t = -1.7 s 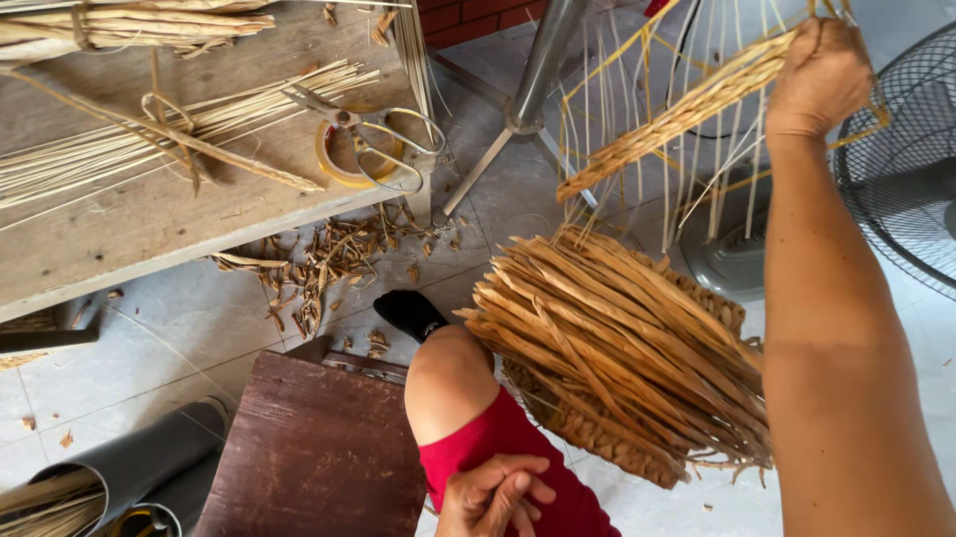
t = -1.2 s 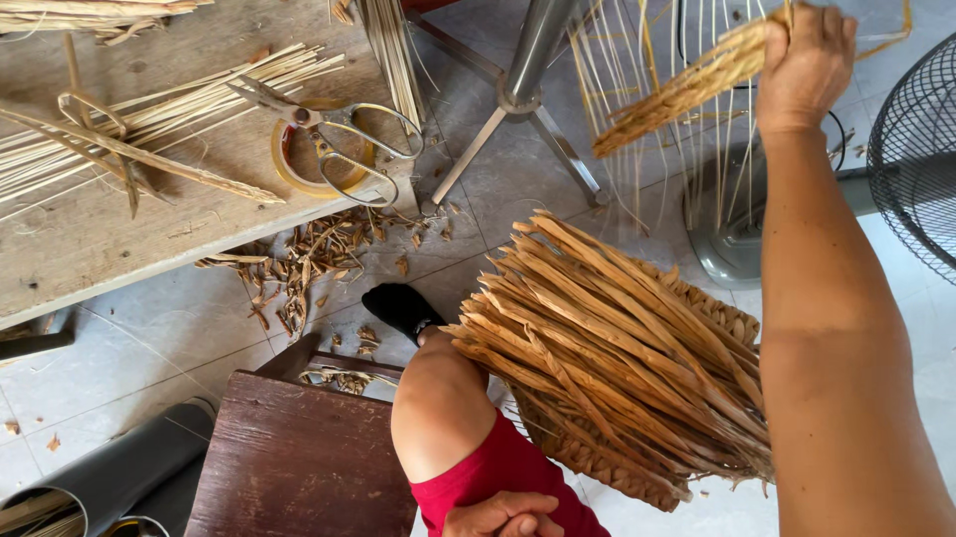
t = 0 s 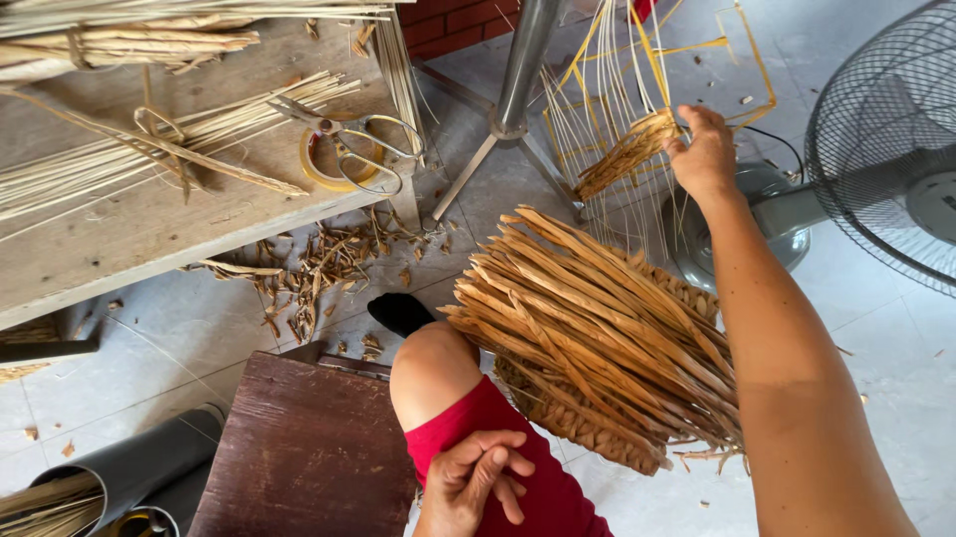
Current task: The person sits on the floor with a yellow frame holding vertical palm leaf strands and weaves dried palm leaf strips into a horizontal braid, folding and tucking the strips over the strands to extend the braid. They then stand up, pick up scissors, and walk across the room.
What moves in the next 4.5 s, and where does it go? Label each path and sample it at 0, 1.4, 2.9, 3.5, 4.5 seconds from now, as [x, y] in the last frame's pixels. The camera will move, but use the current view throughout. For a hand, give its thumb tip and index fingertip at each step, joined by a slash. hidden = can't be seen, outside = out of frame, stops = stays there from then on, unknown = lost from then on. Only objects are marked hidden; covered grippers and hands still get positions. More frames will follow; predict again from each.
metal scissors: [338, 131] [338, 131] [355, 117] [417, 119] [360, 314]
left hand: [499, 451]/[520, 441] [143, 525]/outside outside outside outside/[230, 536]
right hand: [654, 126]/[671, 89] [448, 268]/[431, 264] [401, 116]/[372, 75] [400, 120]/[403, 76] [383, 329]/[363, 287]

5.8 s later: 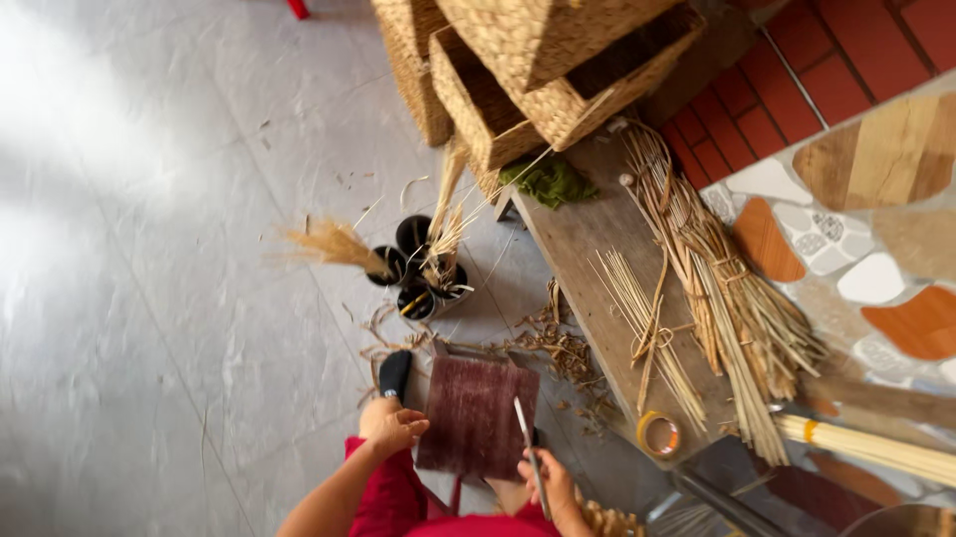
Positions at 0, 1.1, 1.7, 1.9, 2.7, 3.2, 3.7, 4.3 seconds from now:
metal scissors: [530, 452] [488, 356] [412, 278] [362, 272] [120, 347] outside outside outside
left hand: [444, 408]/[442, 405] [298, 332]/[320, 316] [260, 430]/[268, 415] [274, 426]/[280, 404] [126, 437]/[127, 428] outside outside outside
right hand: [506, 449]/[511, 434] [473, 374]/[484, 340] [404, 293]/[390, 270] [368, 287]/[343, 274] [133, 358]/[117, 358] outside outside outside

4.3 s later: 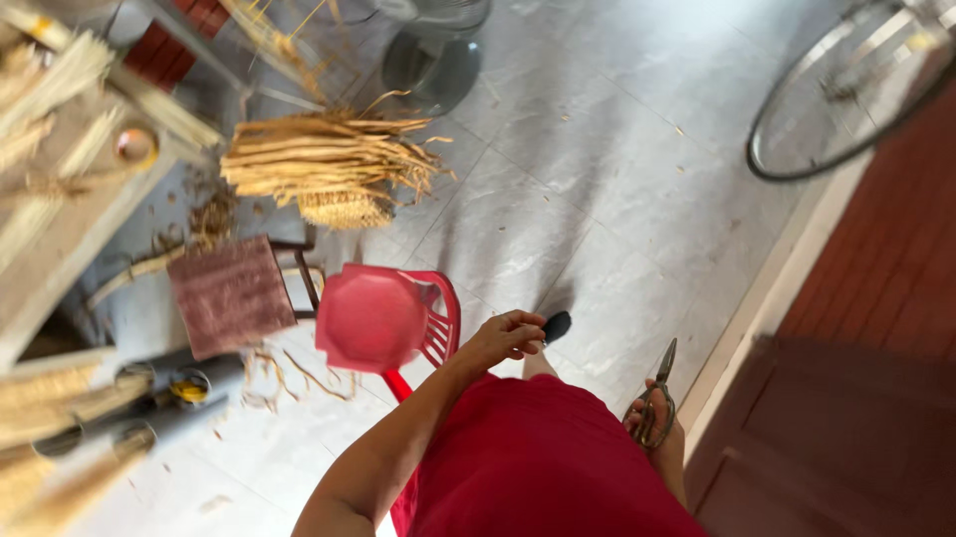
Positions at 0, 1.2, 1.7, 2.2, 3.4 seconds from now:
metal scissors: [657, 394] [753, 49] outside outside outside
left hand: [536, 325]/[543, 319] [596, 14]/[601, 20] outside outside outside
right hand: [661, 390]/[651, 380] [750, 40]/[738, 41] outside outside outside

